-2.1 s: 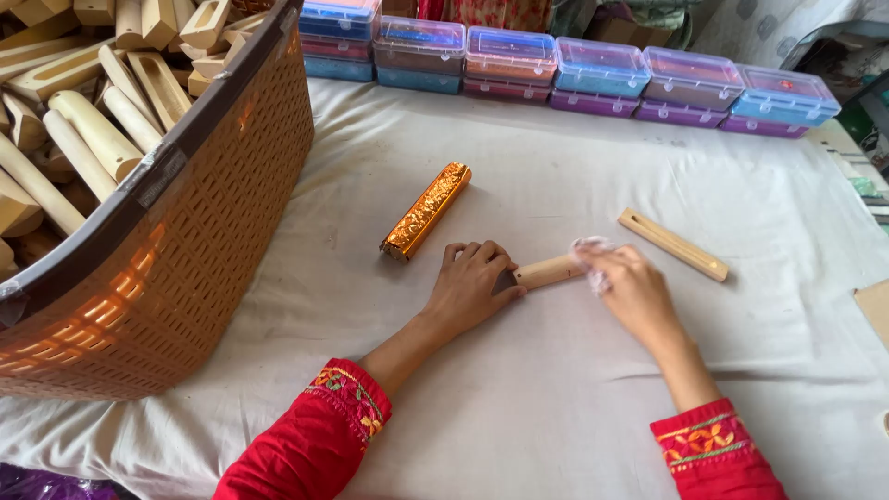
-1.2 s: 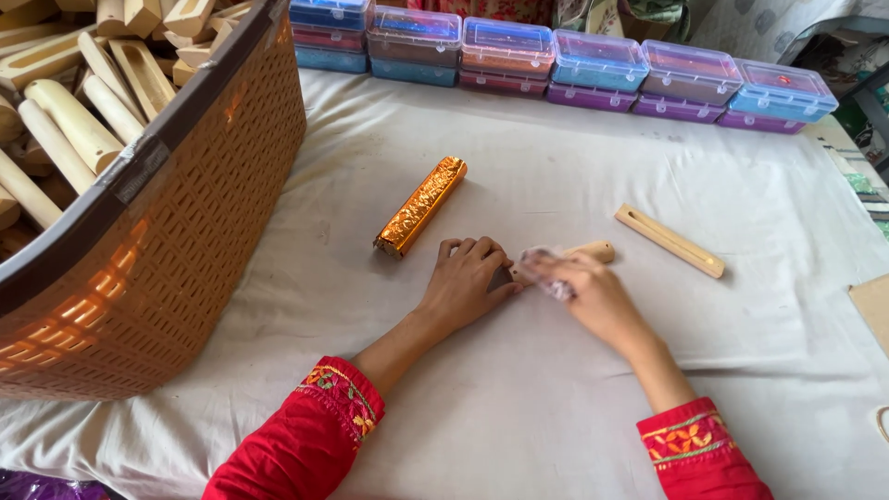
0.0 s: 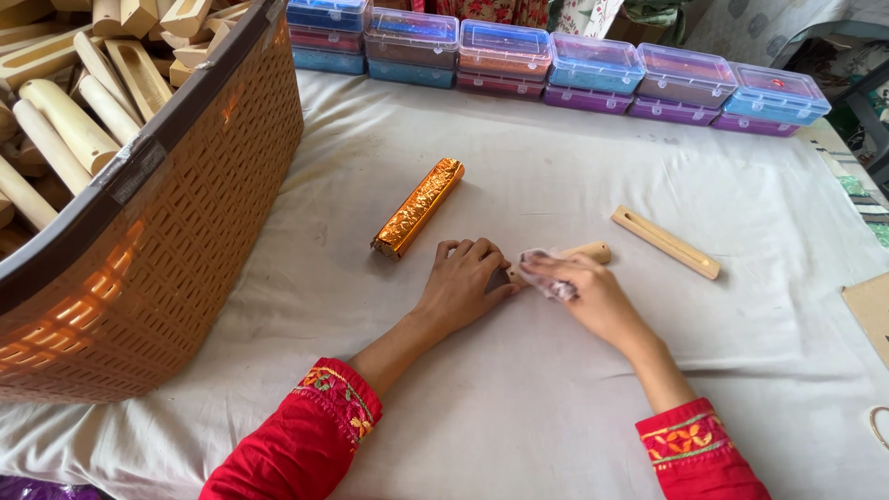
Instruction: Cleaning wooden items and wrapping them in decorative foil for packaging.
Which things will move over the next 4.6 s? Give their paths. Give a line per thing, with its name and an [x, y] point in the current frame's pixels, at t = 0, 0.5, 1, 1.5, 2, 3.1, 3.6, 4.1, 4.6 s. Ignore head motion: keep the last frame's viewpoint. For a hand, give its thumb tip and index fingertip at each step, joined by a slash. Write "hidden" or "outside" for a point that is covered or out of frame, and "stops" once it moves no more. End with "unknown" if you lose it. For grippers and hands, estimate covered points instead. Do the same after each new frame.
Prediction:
slotted wooden half-cylinder: [665, 243] [665, 243] [665, 243] [665, 243] [665, 243] [665, 243] [665, 243] [665, 243] [633, 216]
pale pink cloth rag: [545, 274] [530, 279] [554, 269] [566, 257] [588, 258] [530, 280] [621, 265] [793, 299] [793, 299]
left hand: [514, 291]/[501, 268] [514, 292]/[500, 268] [517, 291]/[505, 264] [508, 276]/[506, 252] [502, 272]/[505, 262] [506, 280]/[511, 248] stops
right hand: [540, 287]/[522, 266] [539, 298]/[514, 269] [558, 281]/[539, 260] [568, 267]/[547, 247] [595, 267]/[575, 245] [535, 290]/[525, 267] [623, 253]/[615, 235] [671, 247]/[700, 219] [645, 231]/[644, 217]

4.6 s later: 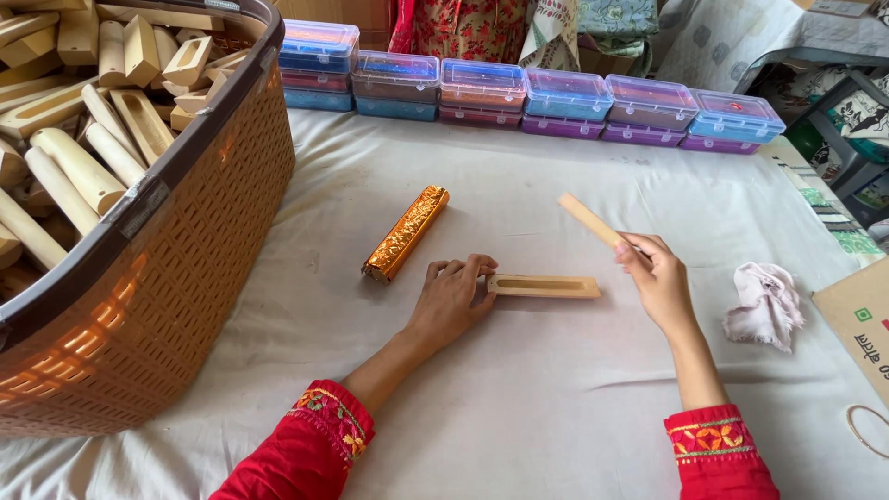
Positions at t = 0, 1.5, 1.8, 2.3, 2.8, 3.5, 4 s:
slotted wooden half-cylinder: [607, 233] [542, 286] [541, 286] [545, 288] [546, 288] [548, 283] [546, 276]
right hand: [620, 247]/[619, 234] [567, 310]/[562, 277] [572, 311]/[566, 279] [576, 311]/[570, 280] [579, 312]/[575, 280] [581, 303]/[583, 283] [586, 291]/[582, 277]

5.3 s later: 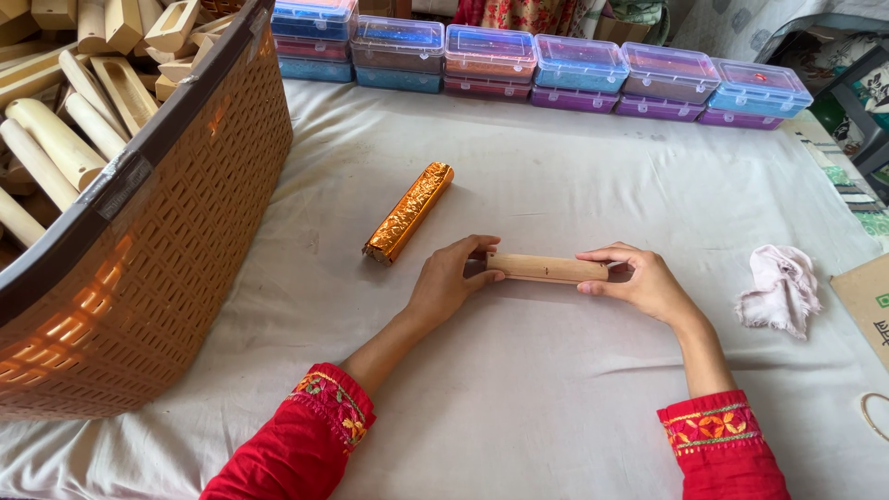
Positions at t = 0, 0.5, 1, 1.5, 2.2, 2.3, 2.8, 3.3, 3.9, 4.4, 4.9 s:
left hand: [504, 277]/[496, 241] [501, 282]/[491, 236] [503, 284]/[488, 235] [502, 286]/[487, 234] [502, 287]/[487, 233] [506, 290]/[486, 229] [497, 276]/[485, 223] [496, 274]/[484, 221] [501, 278]/[488, 226] [501, 276]/[494, 248] [502, 276]/[503, 246]
right hand: [581, 291]/[578, 260] [579, 288]/[577, 254] [578, 289]/[576, 253] [576, 292]/[574, 255] [573, 292]/[573, 248] [572, 294]/[573, 246] [575, 286]/[573, 256] [578, 279]/[578, 249] [580, 280]/[580, 256] [552, 288]/[553, 253] [558, 277]/[554, 247]

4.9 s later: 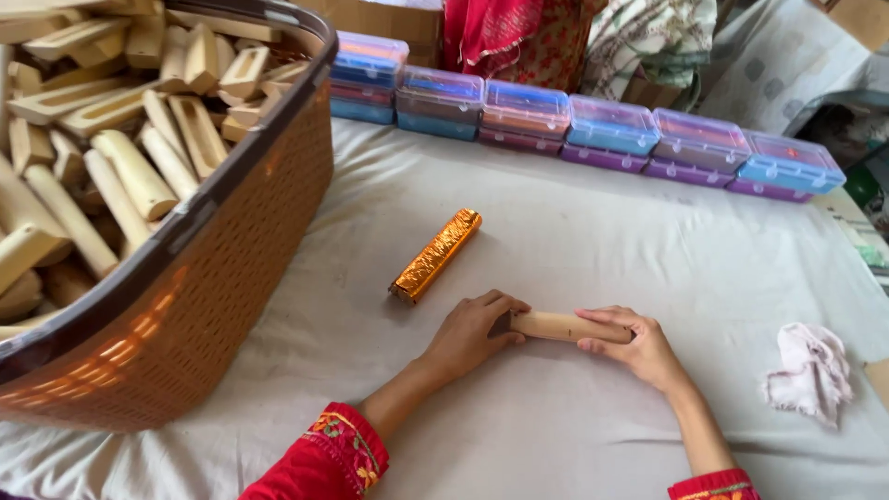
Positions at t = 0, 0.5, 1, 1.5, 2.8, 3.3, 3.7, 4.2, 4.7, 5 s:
slotted wooden half-cylinder: [567, 340] [564, 342] [565, 340] [564, 339] [568, 342] [571, 341] [573, 340] [561, 329] [518, 260] [576, 273]
purple and silver foil sheet: hidden hidden hidden hidden hidden hidden hidden outside [613, 323] [595, 328]
left hand: [523, 342]/[526, 311] [522, 342]/[522, 312] [531, 346]/[532, 318] [532, 350]/[532, 320] [533, 350]/[531, 322] [537, 349]/[534, 322] [539, 348]/[535, 319] [527, 336]/[524, 310] [491, 285]/[480, 257] [529, 306]/[525, 271]

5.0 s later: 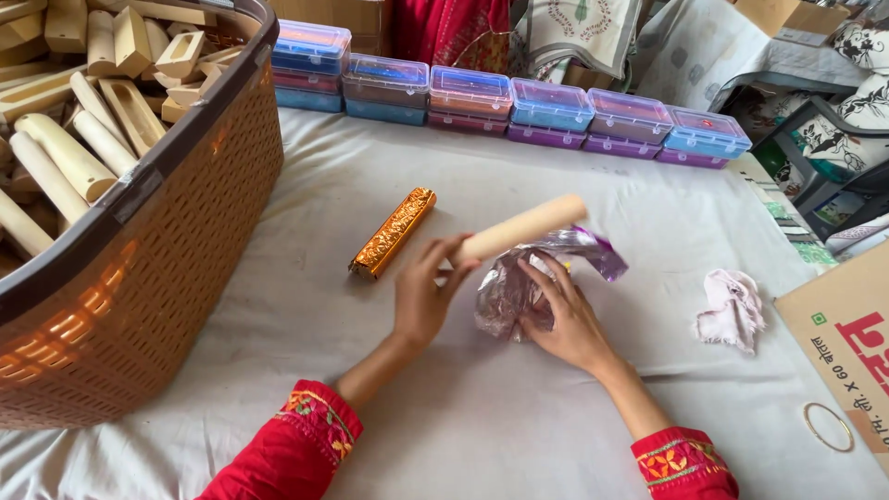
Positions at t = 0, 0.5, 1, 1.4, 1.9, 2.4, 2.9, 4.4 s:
slotted wooden half-cylinder: [518, 229] [537, 283] [530, 302] [527, 308] [542, 295] [530, 310] [518, 316] [523, 302]
purple and silver foil sheet: [539, 278] [542, 303] [550, 316] [550, 316] [535, 317] [517, 332] [509, 319] [514, 295]
left hand: [478, 264]/[472, 232] [500, 302]/[496, 276] [492, 312]/[494, 285] [505, 312]/[508, 286] [488, 298]/[475, 298] [475, 305]/[493, 280] [469, 281]/[459, 271] [479, 282]/[472, 271]
right hand: [523, 323]/[524, 263] [572, 281]/[559, 262] [583, 282]/[562, 272] [532, 327]/[533, 296] [544, 315]/[549, 282] [534, 333]/[534, 299] [528, 328]/[536, 295] [524, 321]/[532, 286]

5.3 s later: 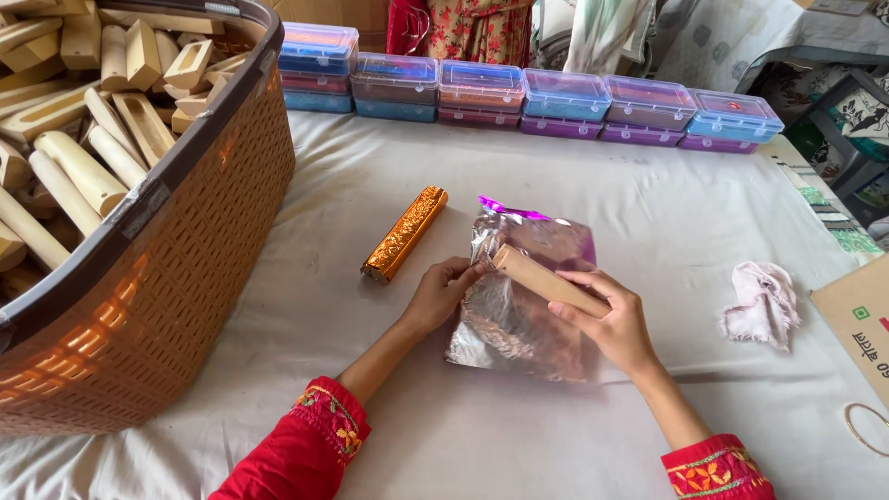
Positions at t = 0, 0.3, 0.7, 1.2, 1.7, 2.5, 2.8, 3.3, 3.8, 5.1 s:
slotted wooden half-cylinder: [551, 285] [526, 314] [529, 319] [533, 320] [531, 320] [529, 322] [540, 316] [532, 317] stops
purple and silver foil sheet: [522, 294] [527, 331] [545, 330] [549, 330] [528, 308] [524, 299] [527, 296] [522, 273] [543, 303] [544, 299]
left hand: [480, 270]/[481, 282] [478, 292]/[483, 273] [491, 277]/[501, 263] [498, 299]/[497, 298] [470, 272]/[472, 265] [463, 264]/[462, 256] [513, 302]/[491, 301] [502, 329]/[512, 319] [501, 330]/[490, 313] [524, 365]/[512, 303]
right hand: [552, 307]/[559, 276] [536, 334]/[529, 305] [539, 338]/[532, 308] [540, 338]/[540, 310] [553, 335]/[549, 312] [536, 335]/[538, 307] [549, 324]/[543, 303] [538, 335]/[536, 301] [545, 329]/[546, 306] [540, 338]/[540, 301]

